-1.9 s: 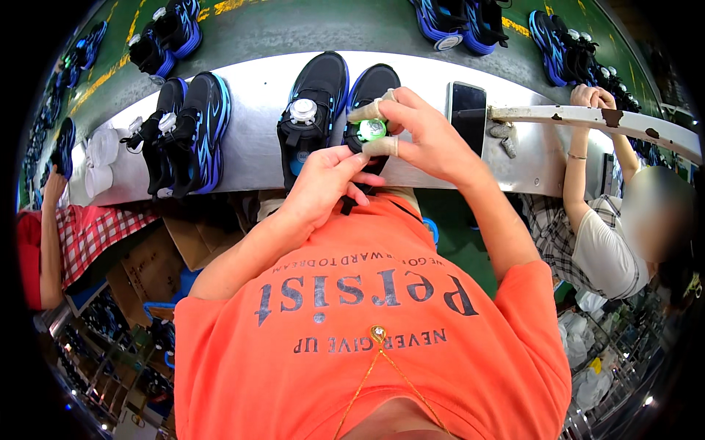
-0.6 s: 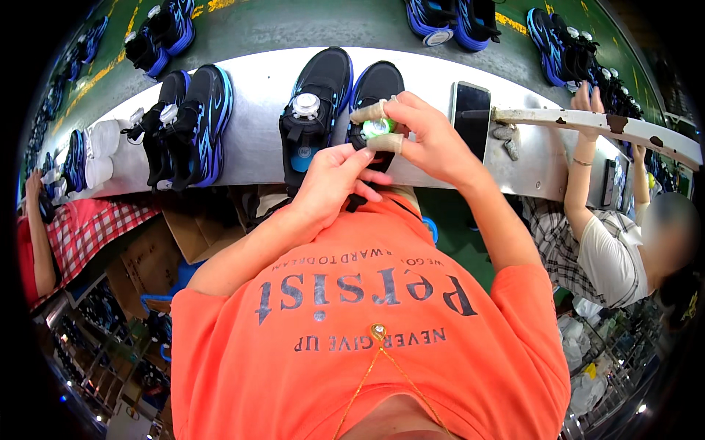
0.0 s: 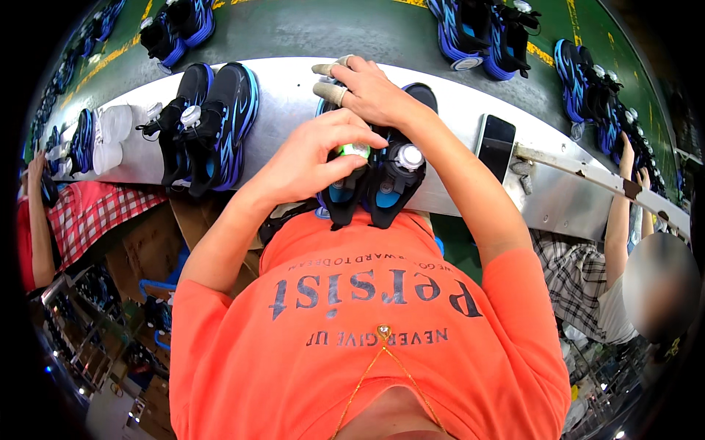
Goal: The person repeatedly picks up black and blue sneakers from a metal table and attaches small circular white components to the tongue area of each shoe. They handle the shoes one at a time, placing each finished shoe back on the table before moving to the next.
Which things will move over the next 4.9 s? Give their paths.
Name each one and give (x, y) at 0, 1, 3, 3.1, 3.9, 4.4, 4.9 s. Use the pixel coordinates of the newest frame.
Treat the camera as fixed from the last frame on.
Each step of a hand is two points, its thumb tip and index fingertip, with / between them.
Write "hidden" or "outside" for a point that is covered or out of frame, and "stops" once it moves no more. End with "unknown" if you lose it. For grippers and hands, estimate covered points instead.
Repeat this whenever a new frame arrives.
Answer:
black and blue sneaker: (344, 159) (343, 151) (335, 137) (340, 136) (237, 3) stops
black and blue sneaker: (460, 30) (460, 30) (460, 30) (460, 30) outside (360, 76) (362, 82)
black and blue sneaker: (509, 41) (509, 41) (509, 41) (509, 41) (465, 21) (407, 157) (421, 163)
left hand: (357, 158)/(368, 136) (349, 162)/(343, 130) (349, 179)/(358, 173) (358, 190)/(363, 176) (435, 27)/(420, 16) (295, 147)/(330, 117) (387, 142)/(384, 138)
right hand: (326, 94)/(326, 72) (328, 98)/(320, 80) (358, 122)/(347, 105) (376, 107)/(364, 94) (470, 63)/(482, 52) (401, 222)/(389, 205) (423, 180)/(416, 141)

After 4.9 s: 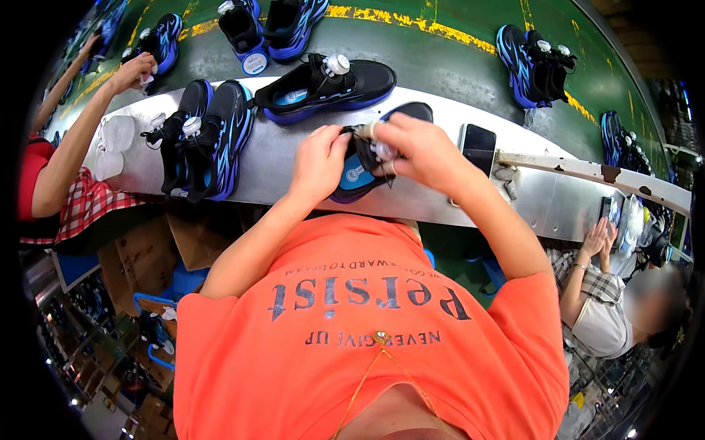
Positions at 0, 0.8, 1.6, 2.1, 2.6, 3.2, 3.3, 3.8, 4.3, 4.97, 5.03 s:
black and blue sneaker: (325, 88) (325, 88) (320, 101) (328, 118) (331, 119) (338, 136) stops
black and blue sneaker: (377, 154) (377, 150) (347, 160) (347, 160) (347, 160) (347, 160) (347, 160) (392, 152) (401, 149) stops
left hand: (349, 140)/(348, 138) (373, 169)/(376, 181) (304, 91)/(302, 84) (308, 109)/(308, 119) (328, 134)/(334, 141) (340, 165)/(336, 174) (333, 159)/(329, 158) (376, 181)/(380, 179) (388, 180)/(396, 185) (393, 184)/(399, 188) (393, 186)/(400, 190)
right hand: (380, 170)/(369, 133) (387, 158)/(381, 132) (339, 107)/(320, 59) (338, 126)/(324, 96) (335, 118)/(330, 97) (367, 135)/(354, 113) (395, 156)/(379, 132) (401, 166)/(399, 139) (397, 170)/(394, 141) (400, 170)/(396, 144) (402, 172)/(397, 146)

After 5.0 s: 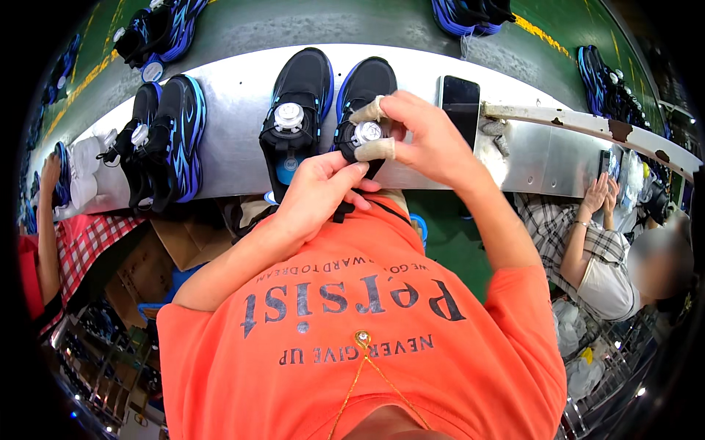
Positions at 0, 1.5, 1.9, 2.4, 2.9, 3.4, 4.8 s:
black and blue sneaker: (295, 119) (295, 119) (295, 119) (295, 119) (295, 119) (295, 147) (287, 139)
black and blue sneaker: (362, 121) (364, 124) (366, 123) (367, 122) (365, 118) (368, 137) (368, 137)
left hand: (362, 165)/(371, 168) (365, 151)/(378, 159) (362, 154)/(376, 161) (364, 155)/(377, 160) (363, 161)/(373, 169) (304, 151)/(311, 123) (293, 163)/(299, 133)
right hand: (368, 148)/(359, 120) (369, 137)/(361, 124) (370, 150)/(359, 119) (367, 146)/(374, 123) (361, 142)/(362, 119) (274, 82)/(272, 70) (268, 75)/(261, 68)

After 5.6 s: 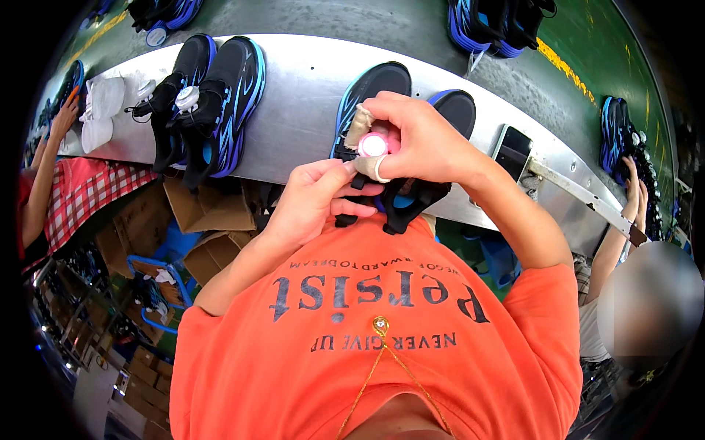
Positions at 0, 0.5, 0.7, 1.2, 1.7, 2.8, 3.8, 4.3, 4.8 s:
black and blue sneaker: (366, 132) (342, 129) (335, 130) (344, 129) outside (202, 3) stops
black and blue sneaker: (430, 159) (430, 159) (430, 159) (419, 150) outside outside stops
black and blue sneaker: (471, 24) (471, 24) (471, 24) (471, 24) (471, 24) (471, 24) (471, 24) (471, 24) (326, 124)
black and blue sneaker: (515, 27) (515, 27) (515, 27) (515, 27) (490, 4) (381, 150) (378, 151) (379, 155) (377, 172)
left hand: (350, 160)/(370, 167) (339, 156)/(360, 163) (337, 155)/(358, 165) (384, 197)/(379, 181) outside (357, 148)/(357, 134) (364, 163)/(358, 169) (359, 162)/(358, 163) (318, 108)/(318, 95)
right hand: (374, 160)/(359, 137) (366, 158)/(370, 122) (364, 158)/(357, 126) (442, 66)/(420, 57) (480, 40)/(491, 15) (406, 173)/(390, 111) (388, 164)/(387, 135) (393, 156)/(399, 133) (355, 124)/(334, 63)

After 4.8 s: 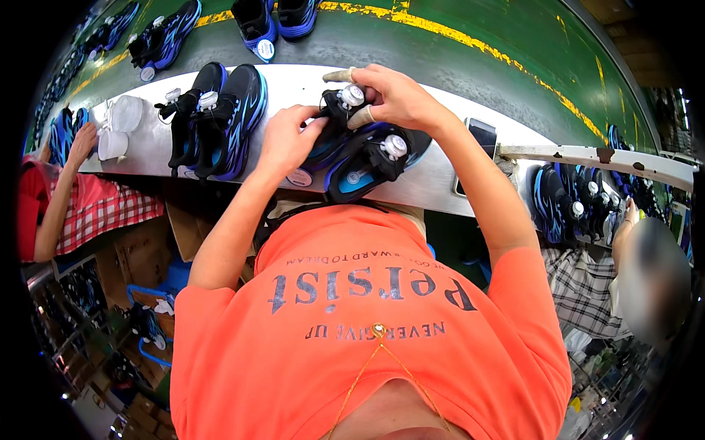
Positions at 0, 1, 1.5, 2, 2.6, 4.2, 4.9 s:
black and blue sneaker: (331, 126) (340, 127) (343, 124) (349, 114) stops
black and blue sneaker: (377, 163) (377, 163) (377, 163) (388, 157) (388, 154) (381, 167) (382, 163)
left hand: (321, 116)/(319, 108) (334, 133)/(329, 137) (331, 136)/(327, 137) (357, 186)/(372, 186) (375, 171)/(362, 173) (387, 172)/(406, 155) (390, 166)/(395, 148)
right hand: (354, 124)/(334, 77) (344, 121)/(350, 106) (362, 116)/(364, 100) (390, 168)/(368, 128) (395, 167)/(387, 136) (387, 101)/(397, 85) (388, 97)/(397, 86)

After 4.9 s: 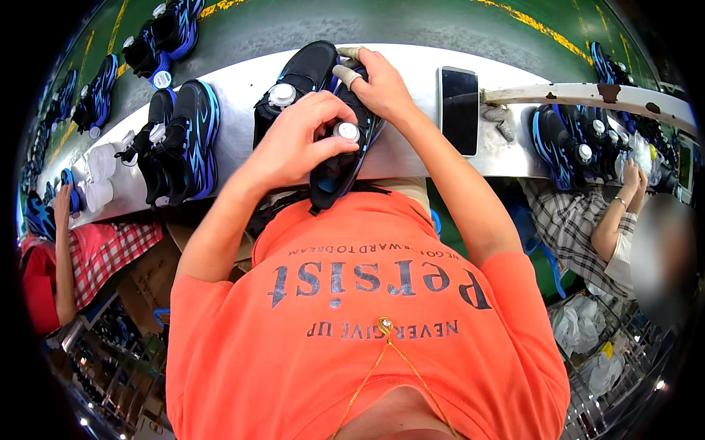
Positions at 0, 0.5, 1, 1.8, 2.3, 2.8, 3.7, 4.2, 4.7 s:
black and blue sneaker: (293, 93) (293, 93) (293, 93) (293, 93) (293, 93) (301, 147) (297, 148) (298, 149) (318, 118)
black and blue sneaker: (344, 143) (348, 126) (349, 126) (351, 119) (350, 119) (349, 133) (349, 133) (349, 133) (366, 119)
left hand: (347, 147)/(350, 125) (326, 154)/(340, 166) (333, 142)/(350, 152) (333, 154)/(354, 156) (329, 168)/(339, 186) (304, 149)/(318, 126) (307, 159)/(308, 115) (295, 157)/(312, 122) (306, 143)/(287, 109)
right hand: (338, 70)/(347, 55) (358, 122)/(341, 101) (348, 140)/(340, 115) (355, 149)/(351, 118) (360, 137)/(351, 117) (266, 87)/(268, 76) (278, 87)/(277, 78) (280, 85)/(279, 78) (391, 102)/(401, 91)

